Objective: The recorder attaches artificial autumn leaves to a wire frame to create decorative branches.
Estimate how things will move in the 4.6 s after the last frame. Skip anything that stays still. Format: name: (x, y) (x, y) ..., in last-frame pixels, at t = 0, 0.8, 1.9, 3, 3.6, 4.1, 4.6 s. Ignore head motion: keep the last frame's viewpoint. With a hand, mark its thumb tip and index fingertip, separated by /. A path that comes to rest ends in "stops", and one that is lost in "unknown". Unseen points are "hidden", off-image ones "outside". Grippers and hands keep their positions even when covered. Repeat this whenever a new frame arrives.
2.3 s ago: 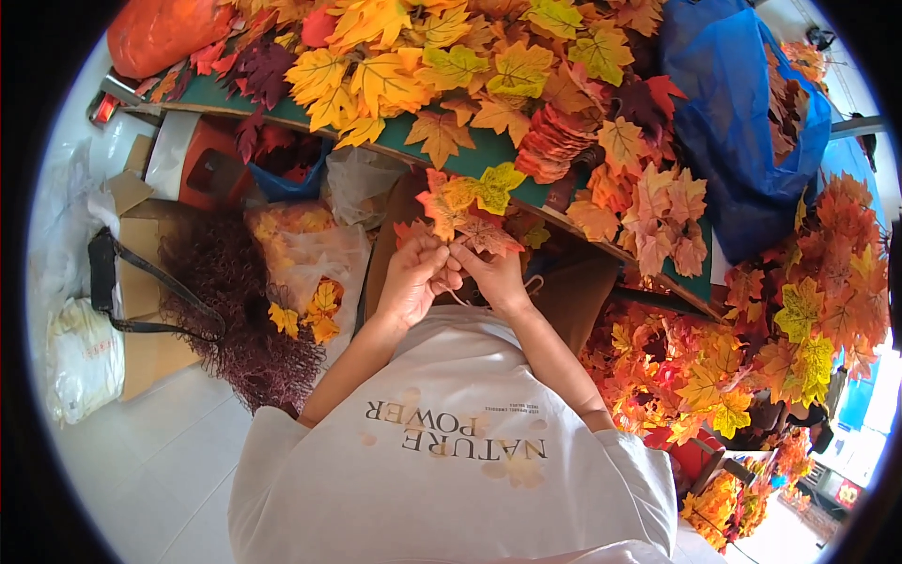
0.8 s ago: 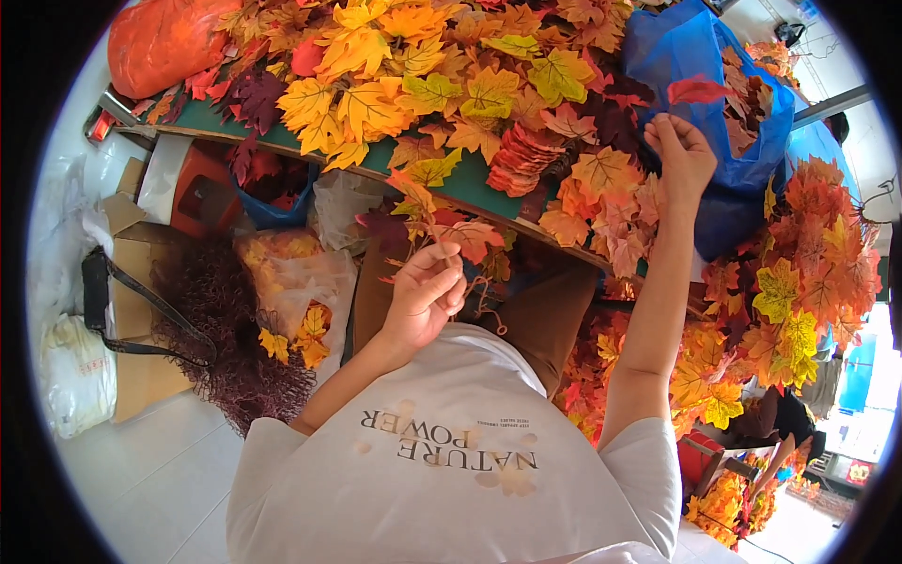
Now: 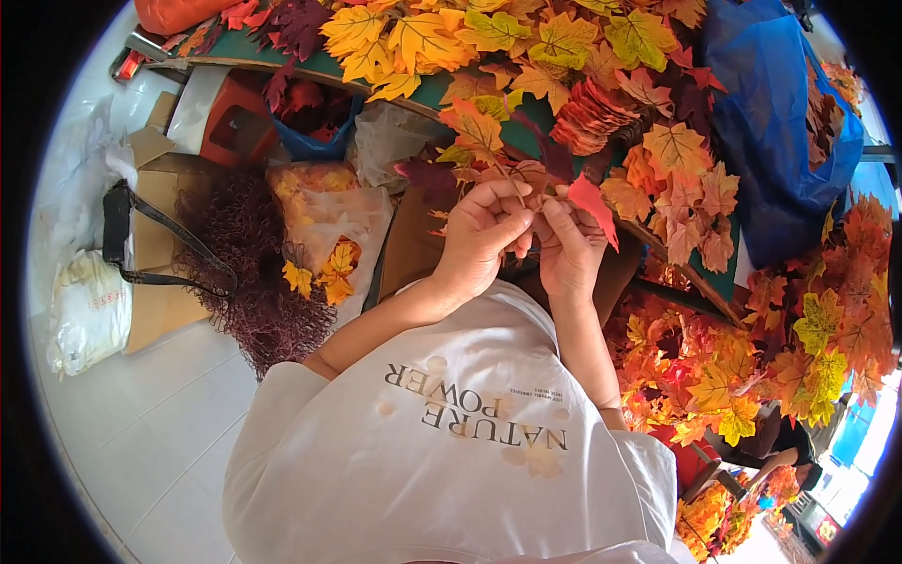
wire branch with autumn leaves: (493, 183) (498, 181) (466, 199) (496, 193) stops
red and maroon leaf sprig: (571, 190) (551, 201) (466, 220) (456, 162) (484, 161) (506, 160) (455, 188)
orange and pink leaf sprig: (676, 158) (676, 158) (703, 181) (544, 197) (542, 202) (551, 211) (530, 208)
left hand: (525, 212)/(527, 193) (513, 212)/(513, 193) (463, 228)/(466, 207) (503, 219)/(507, 183) (511, 219)/(514, 183) (513, 217)/(515, 191) (501, 211)/(503, 206)
right hand: (552, 205)/(560, 188) (525, 217)/(527, 212) (714, 214)/(718, 208) (532, 209)/(524, 197) (530, 204)/(522, 191) (533, 207)/(525, 194) (519, 217)/(520, 207)

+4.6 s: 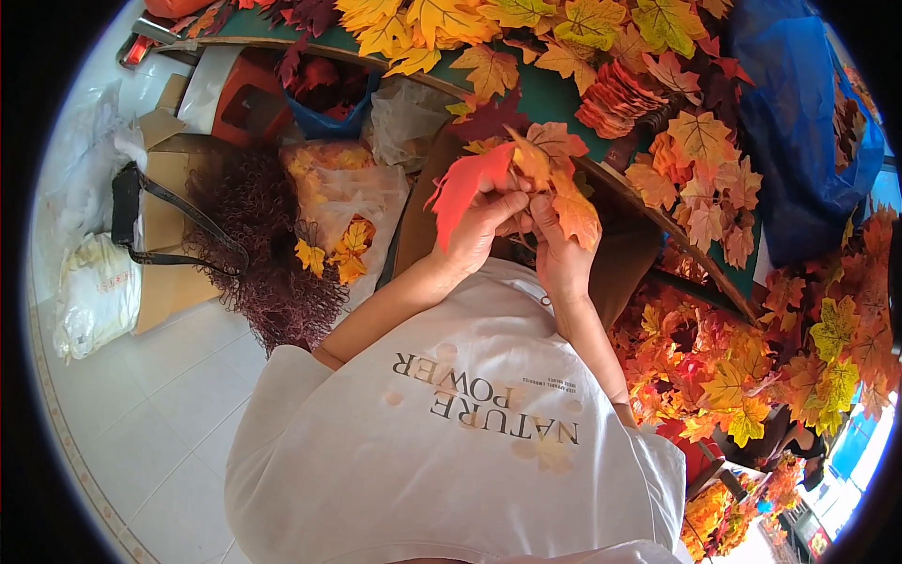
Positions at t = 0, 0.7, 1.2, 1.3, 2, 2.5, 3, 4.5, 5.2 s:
wire branch with autumn leaves: (516, 176) (486, 179) (461, 181) (469, 175) (462, 176) (427, 200) (418, 191) (393, 150) (353, 178)
red and maroon leaf sprig: (475, 166) (435, 171) (346, 148) (353, 133) (345, 107) (300, 102) (288, 128) (282, 138) (240, 154)
orange and pink leaf sprig: (555, 189) (519, 192) (438, 133) (441, 125) (439, 113) (350, 95) (312, 121) (319, 105) (266, 112)
left hand: (522, 192)/(525, 187) (482, 183)/(487, 183) (409, 155)/(419, 148) (419, 160)/(431, 150) (440, 167)/(452, 163) (319, 141)/(331, 131) (258, 149)/(264, 142) (299, 140)/(303, 131) (258, 139)/(261, 133)
right hand: (541, 199)/(542, 188) (503, 219)/(503, 209) (530, 195)/(516, 201) (540, 190)/(522, 195) (489, 230)/(500, 188) (507, 257)/(506, 239) (581, 265)/(591, 258) (451, 213)/(452, 203) (684, 378)/(676, 377)

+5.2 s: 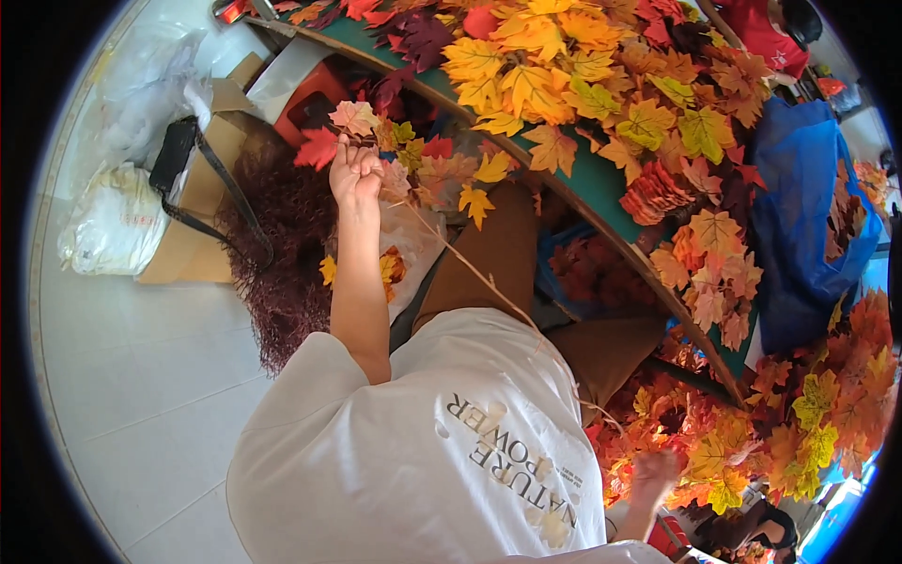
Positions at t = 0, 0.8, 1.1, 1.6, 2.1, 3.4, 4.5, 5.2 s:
wire branch with autumn leaves: (423, 204) (515, 235) (523, 223) (538, 231) (554, 229) (558, 241) (539, 229) (538, 227)
red and maroon leaf sprig: (317, 148) (454, 195) (474, 189) (483, 190) (483, 185) (487, 185) (490, 187) (475, 196)
orange and pink leaf sprig: (355, 120) (495, 183) (508, 172) (550, 169) (566, 169) (573, 171) (531, 183) (514, 176)
pale pink and amber leaf sprig: hidden (715, 197) (710, 189) (776, 199) (579, 224) (578, 214) (552, 205) (541, 207)
left hand: (337, 142)/(343, 137) (520, 253)/(528, 250) (521, 238)/(531, 235) (537, 251)/(547, 231) (558, 254)/(561, 226) (565, 259)/(569, 227) (529, 240)/(535, 242) (521, 230)/(559, 242)
right hand: (669, 450)/(662, 448) (656, 228)/(653, 212) (728, 197)/(729, 184) (764, 211)/(762, 204) (576, 246)/(576, 243) (580, 247)/(578, 248) (557, 261)/(560, 240) (636, 82)/(635, 76)

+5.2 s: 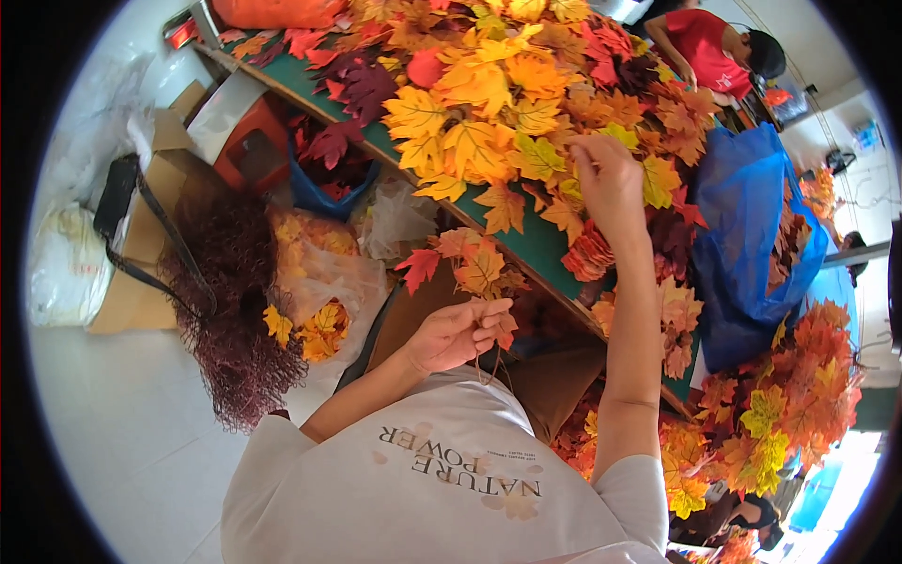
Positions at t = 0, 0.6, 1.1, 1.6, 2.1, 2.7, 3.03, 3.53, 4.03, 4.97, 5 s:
wire branch with autumn leaves: (482, 296) (472, 303) (488, 312) (500, 297) (505, 303) (502, 302) (502, 303) (499, 299) (495, 294) (496, 305) (496, 305)
red and maroon leaf sprig: (419, 268) (415, 275) (424, 292) (435, 302) (440, 302) (437, 300) (438, 303) (433, 293) (429, 291) (434, 298) (434, 298)
orange and pink leaf sprig: (457, 245) (461, 252) (471, 265) (478, 257) (481, 259) (480, 259) (481, 263) (477, 252) stops
pale pink and amber leaf sprig: (485, 276) (483, 282) (493, 293) (497, 277) (501, 281) (498, 280) (500, 282) (492, 273) stops
yellow two-leaf sprig: (482, 78) (452, 83) (556, 79) (561, 299) (570, 307) (566, 308) (561, 311) (551, 315) (551, 317) (570, 313) (570, 313)
left hand: (467, 301)/(503, 308) (484, 329)/(500, 329) (497, 334)/(510, 331) (530, 315)/(537, 291) (539, 321)/(539, 290) (536, 323)/(537, 291) (536, 325)/(540, 297) (527, 326)/(535, 301) (531, 314)/(535, 286) (536, 329)/(537, 293) (537, 330)/(537, 293)
right hand: (584, 146)/(583, 139) (496, 87)/(495, 80) (576, 102)/(573, 101) (556, 312)/(552, 300) (557, 318)/(559, 305) (552, 319)/(555, 310) (545, 323)/(552, 312) (538, 327)/(548, 317) (536, 326)/(544, 320) (550, 322)/(551, 320) (550, 322)/(551, 320)

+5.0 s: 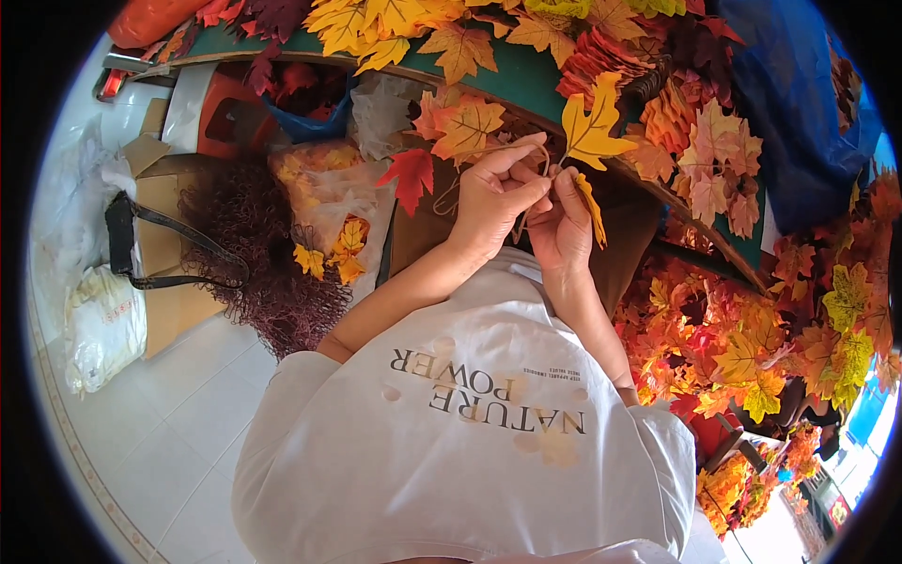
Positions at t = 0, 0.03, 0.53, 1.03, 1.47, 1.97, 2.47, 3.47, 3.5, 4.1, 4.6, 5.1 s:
wire branch with autumn leaves: (490, 164) (491, 163) (491, 162) (458, 156) (461, 149) (477, 150) (455, 146) (455, 143) (456, 143) (491, 153) (493, 159) (493, 165)
red and maroon leaf sprig: (409, 176) (409, 176) (408, 175) (403, 170) (398, 167) (399, 160) (384, 155) (387, 177) (388, 177) (409, 170) (411, 167) (409, 157)
pale pink and amber leaf sprig: (469, 131) (470, 131) (470, 131) (454, 136) (445, 138) (504, 140) (477, 140) (491, 126) (492, 127) hidden hidden hidden
yellow two-leaf sprig: (586, 155) (586, 155) (575, 162) (534, 190) (525, 191) (458, 154) (412, 143) (409, 124) (410, 124) (453, 110) (457, 112) (459, 118)
orange-brown two-leaf sprig: (498, 44) (498, 44) (498, 44) (498, 44) (498, 44) (498, 44) (498, 44) outside outside (537, 106) (541, 115) (539, 122)
left hand: (548, 183)/(539, 139) (548, 183)/(540, 139) (543, 182)/(539, 139) (524, 182)/(527, 165) (519, 185)/(520, 169) (485, 167)/(493, 156) (458, 172)/(465, 149) (465, 155)/(471, 112) (468, 155)/(472, 112) (494, 151)/(494, 120) (494, 151)/(493, 124) (490, 154)/(487, 138)
right hand: (567, 172)/(568, 169) (567, 172)/(568, 169) (556, 177)/(566, 168) (535, 183)/(558, 174) (527, 189)/(538, 181) (524, 207)/(518, 173) (519, 20)/(509, 7) outside outside (531, 131)/(522, 131) (522, 143)/(521, 141) (519, 154)/(524, 138)

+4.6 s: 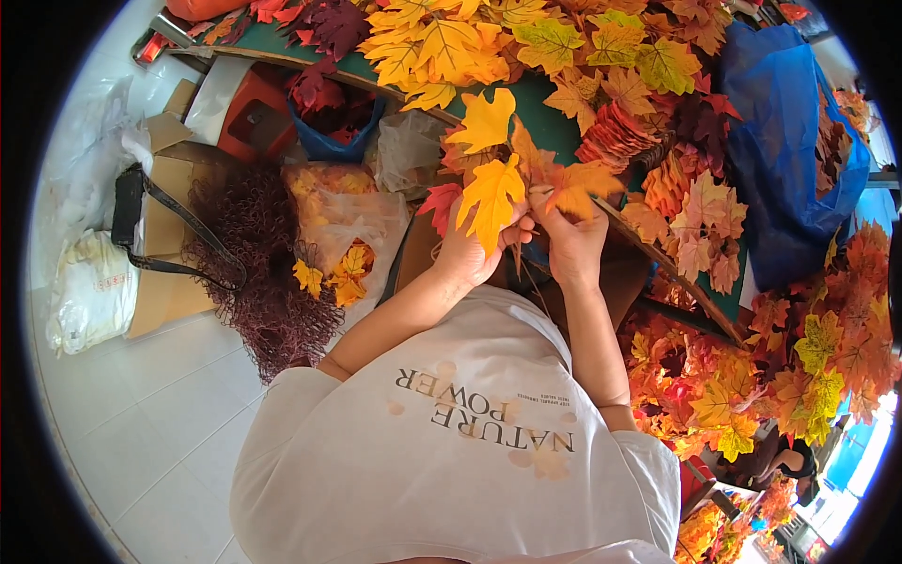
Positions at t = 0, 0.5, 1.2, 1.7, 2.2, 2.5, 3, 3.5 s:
wire branch with autumn leaves: (513, 209) (512, 214) (515, 217) (512, 218) (487, 207) (475, 190) (469, 202) (522, 221)
yellow two-leaf sprig: (488, 162) (488, 167) (501, 170) (493, 173) (424, 185) (391, 174) (405, 151) (462, 156)
orange-brown two-leaf sprig: (558, 175) (556, 181) (560, 183) (562, 192) (490, 165) (442, 135) (418, 154) (478, 182)
left hand: (515, 202)/(516, 178) (510, 203)/(509, 188) (520, 203)/(524, 175) (516, 214)/(516, 195) (476, 189)/(477, 182) (449, 171)/(460, 163) (478, 215)/(481, 210) (522, 253)/(535, 246)
right hand: (540, 197)/(539, 195) (536, 206)/(542, 193) (552, 199)/(552, 184) (536, 208)/(546, 196) (511, 225)/(511, 206) (511, 245)/(503, 236) (519, 237)/(519, 226) (680, 141)/(681, 127)

